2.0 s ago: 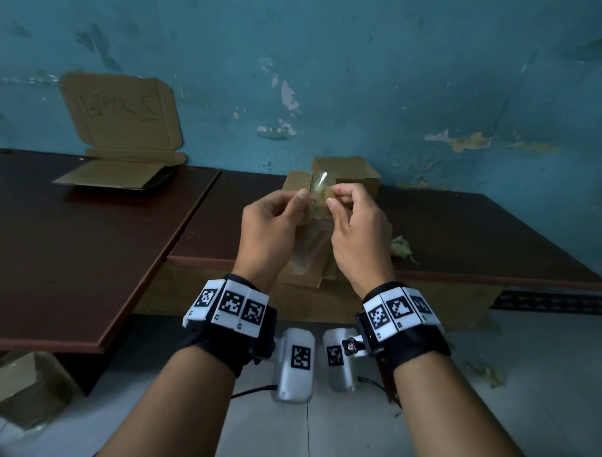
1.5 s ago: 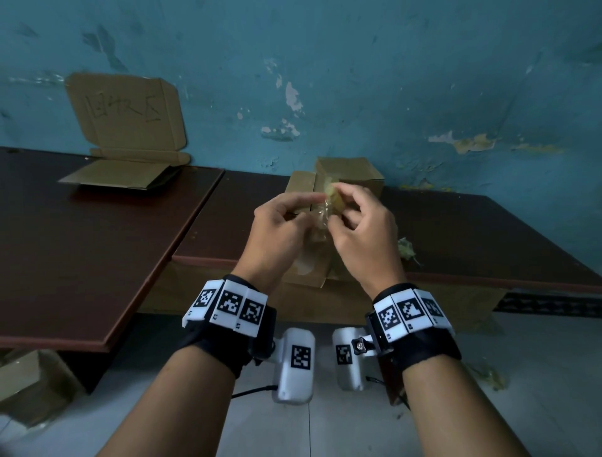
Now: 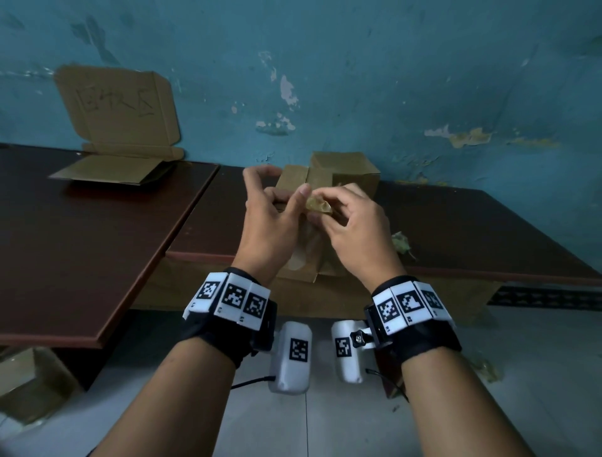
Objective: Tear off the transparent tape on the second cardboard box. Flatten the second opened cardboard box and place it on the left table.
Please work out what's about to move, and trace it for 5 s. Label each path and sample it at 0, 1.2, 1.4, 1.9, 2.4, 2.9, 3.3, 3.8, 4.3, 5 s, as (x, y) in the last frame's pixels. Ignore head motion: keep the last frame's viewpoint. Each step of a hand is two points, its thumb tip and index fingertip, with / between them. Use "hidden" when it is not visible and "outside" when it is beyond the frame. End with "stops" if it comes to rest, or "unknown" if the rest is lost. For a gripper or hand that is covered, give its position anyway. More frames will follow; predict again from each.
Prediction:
small brown cardboard box: (305, 224) (304, 224) (307, 223) (308, 219) (308, 220) (308, 220) (308, 220) (309, 215) (314, 148) (324, 185)
crumpled transparent tape: (318, 204) (333, 194) (346, 196) (361, 197) (397, 222) (371, 241) (376, 243) (402, 240) stops
left hand: (307, 184)/(285, 173) (292, 200)/(288, 181) (296, 199)/(291, 181) (299, 197)/(291, 182) (299, 198)/(288, 182) (300, 197)/(288, 183) (300, 197)/(288, 183) (303, 197)/(271, 183) (315, 192)/(282, 160) (314, 225)/(292, 188)
right hand: (312, 213)/(312, 193) (331, 189)/(323, 193) (359, 191)/(353, 189) (375, 196)/(392, 166) (409, 216)/(408, 214) (384, 233)/(380, 244) (388, 234)/(383, 246) (335, 190)/(337, 197) (326, 189)/(352, 162) (312, 207)/(351, 184)

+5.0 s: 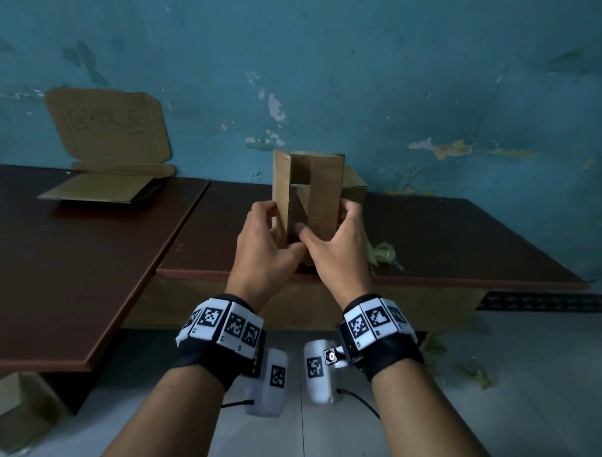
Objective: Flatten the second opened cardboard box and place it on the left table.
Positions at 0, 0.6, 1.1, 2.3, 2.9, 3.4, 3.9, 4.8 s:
small brown cardboard box: (310, 201) (306, 203) (303, 207) (309, 208) (316, 193) (320, 190) (310, 182) (283, 191)
left hand: (302, 240)/(279, 204) (256, 228)/(270, 222) (268, 222)/(259, 213) (270, 224)/(265, 208) (264, 198)/(267, 195) (277, 200)/(288, 180) (266, 178)/(302, 199) (264, 201)/(274, 188)
right hand: (299, 222)/(337, 199) (347, 216)/(340, 220) (316, 224)/(349, 191) (341, 196)/(350, 197) (358, 174)/(365, 160) (386, 170)/(377, 143) (360, 173)/(350, 156) (282, 201)/(309, 161)

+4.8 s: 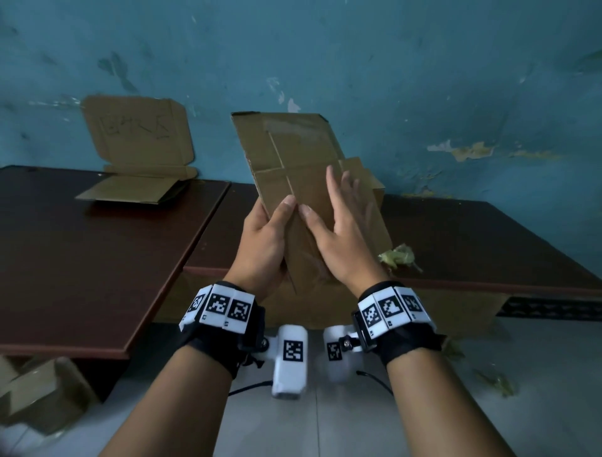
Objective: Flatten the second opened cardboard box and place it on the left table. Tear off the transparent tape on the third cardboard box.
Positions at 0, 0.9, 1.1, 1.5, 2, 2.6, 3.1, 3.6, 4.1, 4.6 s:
small brown cardboard box: (307, 193) (143, 175) (136, 178) (143, 188) (145, 193) (144, 188) (129, 183) stops
small brown cardboard box: (375, 188) (375, 188) (375, 188) (375, 188) (375, 188) (375, 188) (375, 188) (375, 188) (351, 193) (340, 187)
left hand: (288, 203)/(298, 191) (105, 158)/(101, 177) (100, 160)/(91, 180) (121, 190)/(115, 178) (142, 215)/(128, 199) (146, 213)/(132, 200) (210, 181)/(191, 172) (307, 186)/(280, 185) (344, 191)/(328, 196) (320, 167)/(318, 189)
right hand: (306, 203)/(332, 164) (157, 218)/(171, 168) (137, 220)/(157, 180) (131, 208)/(162, 207) (153, 210)/(159, 195) (160, 212)/(164, 182) (212, 208)/(225, 177) (324, 198)/(344, 170) (363, 200)/(394, 187) (357, 192)/(383, 178)

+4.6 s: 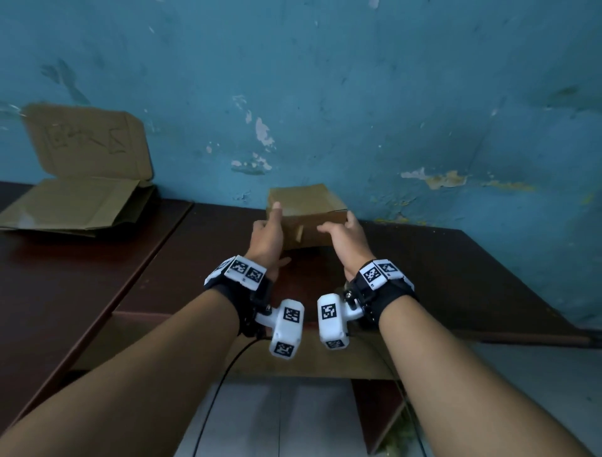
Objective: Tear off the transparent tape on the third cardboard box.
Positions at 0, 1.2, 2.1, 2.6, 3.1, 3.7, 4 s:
small brown cardboard box: (307, 216) (276, 233) (279, 233) (285, 238) (273, 234) (290, 228) (293, 231)
left hand: (279, 198)/(280, 219) (249, 244)/(274, 252) (248, 256)/(259, 234) (268, 272)/(267, 277) (251, 256)/(246, 275) (263, 267)/(242, 243) (252, 264)/(244, 255)
right hand: (321, 225)/(350, 210) (272, 271)/(280, 245) (285, 239)/(282, 244) (311, 233)/(303, 229) (298, 246)/(299, 227) (272, 263)/(307, 233) (285, 254)/(316, 230)

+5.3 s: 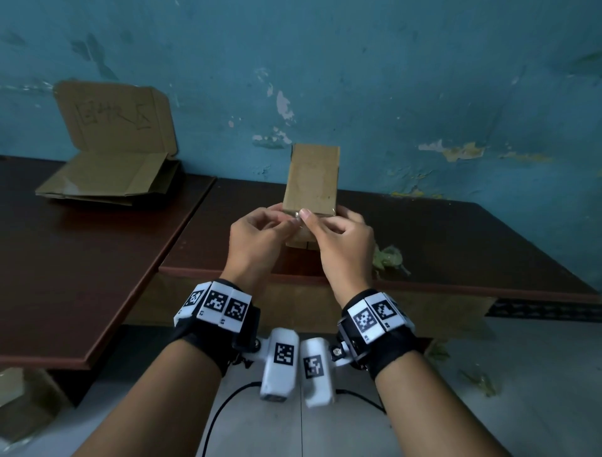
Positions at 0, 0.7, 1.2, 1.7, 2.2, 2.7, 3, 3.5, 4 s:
small brown cardboard box: (311, 188) (298, 188) (294, 187) (303, 187) (315, 194) (323, 196) (326, 198) (339, 199) (341, 198)
left hand: (295, 225)/(290, 226) (298, 223)/(279, 219) (287, 222)/(275, 219) (287, 218)/(280, 218) (303, 220)/(285, 222) (285, 222)/(287, 223) (301, 217)/(292, 222) (304, 228)/(298, 226) (302, 225)/(313, 219)
right hand: (307, 211)/(310, 220) (308, 230)/(311, 242) (305, 231)/(310, 245) (307, 218)/(319, 240) (310, 227)/(338, 216) (314, 221)/(347, 209) (317, 222)/(349, 212) (321, 207)/(359, 221) (332, 204)/(358, 224)

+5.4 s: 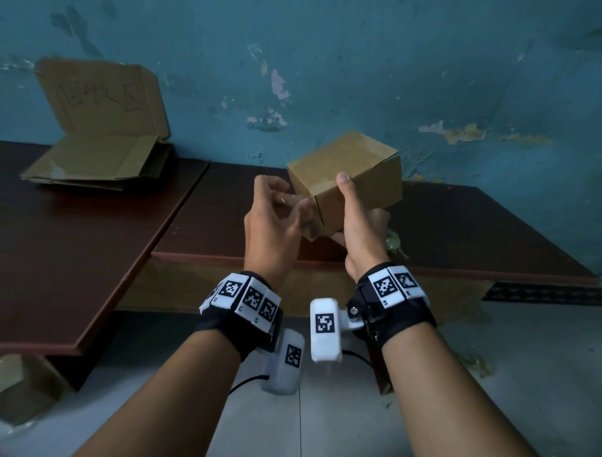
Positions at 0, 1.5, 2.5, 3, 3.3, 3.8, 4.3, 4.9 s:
small brown cardboard box: (345, 179) (344, 180) (288, 172) (278, 167) (282, 166) (282, 168) (293, 167) (298, 167)
left hand: (306, 200)/(291, 192) (305, 219)/(291, 182) (281, 191)/(263, 178) (297, 201)/(262, 183) (304, 204)/(265, 179) (299, 215)/(269, 177) (305, 216)/(269, 168) (289, 217)/(274, 166)
right hand: (338, 170)/(352, 202) (331, 175)/(360, 199) (315, 212)/(322, 186) (312, 211)/(320, 195) (315, 205)/(322, 201) (315, 207)/(315, 191) (309, 203)/(319, 188) (318, 204)/(315, 196)

